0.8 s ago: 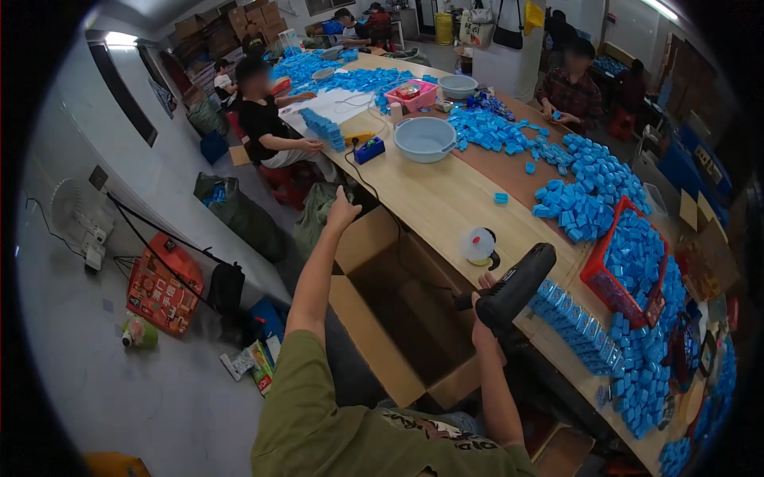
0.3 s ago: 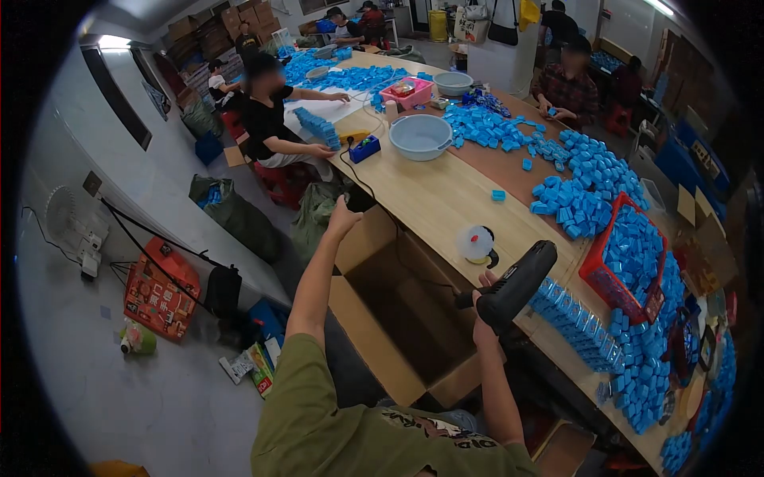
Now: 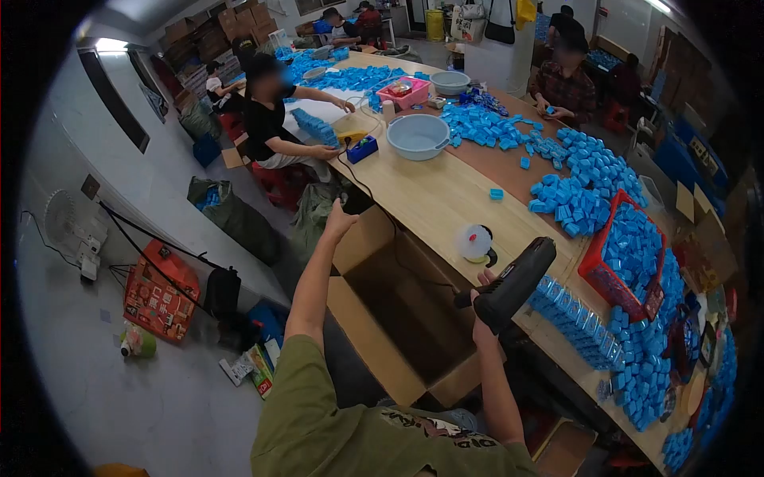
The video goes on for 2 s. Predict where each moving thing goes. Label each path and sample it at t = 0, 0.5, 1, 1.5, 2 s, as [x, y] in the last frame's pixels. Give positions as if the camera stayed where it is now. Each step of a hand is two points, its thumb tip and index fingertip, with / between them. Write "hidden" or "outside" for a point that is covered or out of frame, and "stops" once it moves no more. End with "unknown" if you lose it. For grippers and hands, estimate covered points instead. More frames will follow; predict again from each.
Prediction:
black heat gun: [514, 284] [515, 282] [517, 280] [526, 287] [539, 348]
left hand: [356, 218]/[335, 196] [355, 224]/[335, 205] [362, 220]/[343, 200] [373, 231]/[355, 211] [399, 275]/[391, 257]
right hand: [471, 295]/[491, 271] [473, 292]/[496, 270] [476, 291]/[496, 267] [485, 296]/[508, 273] [498, 361]/[513, 342]

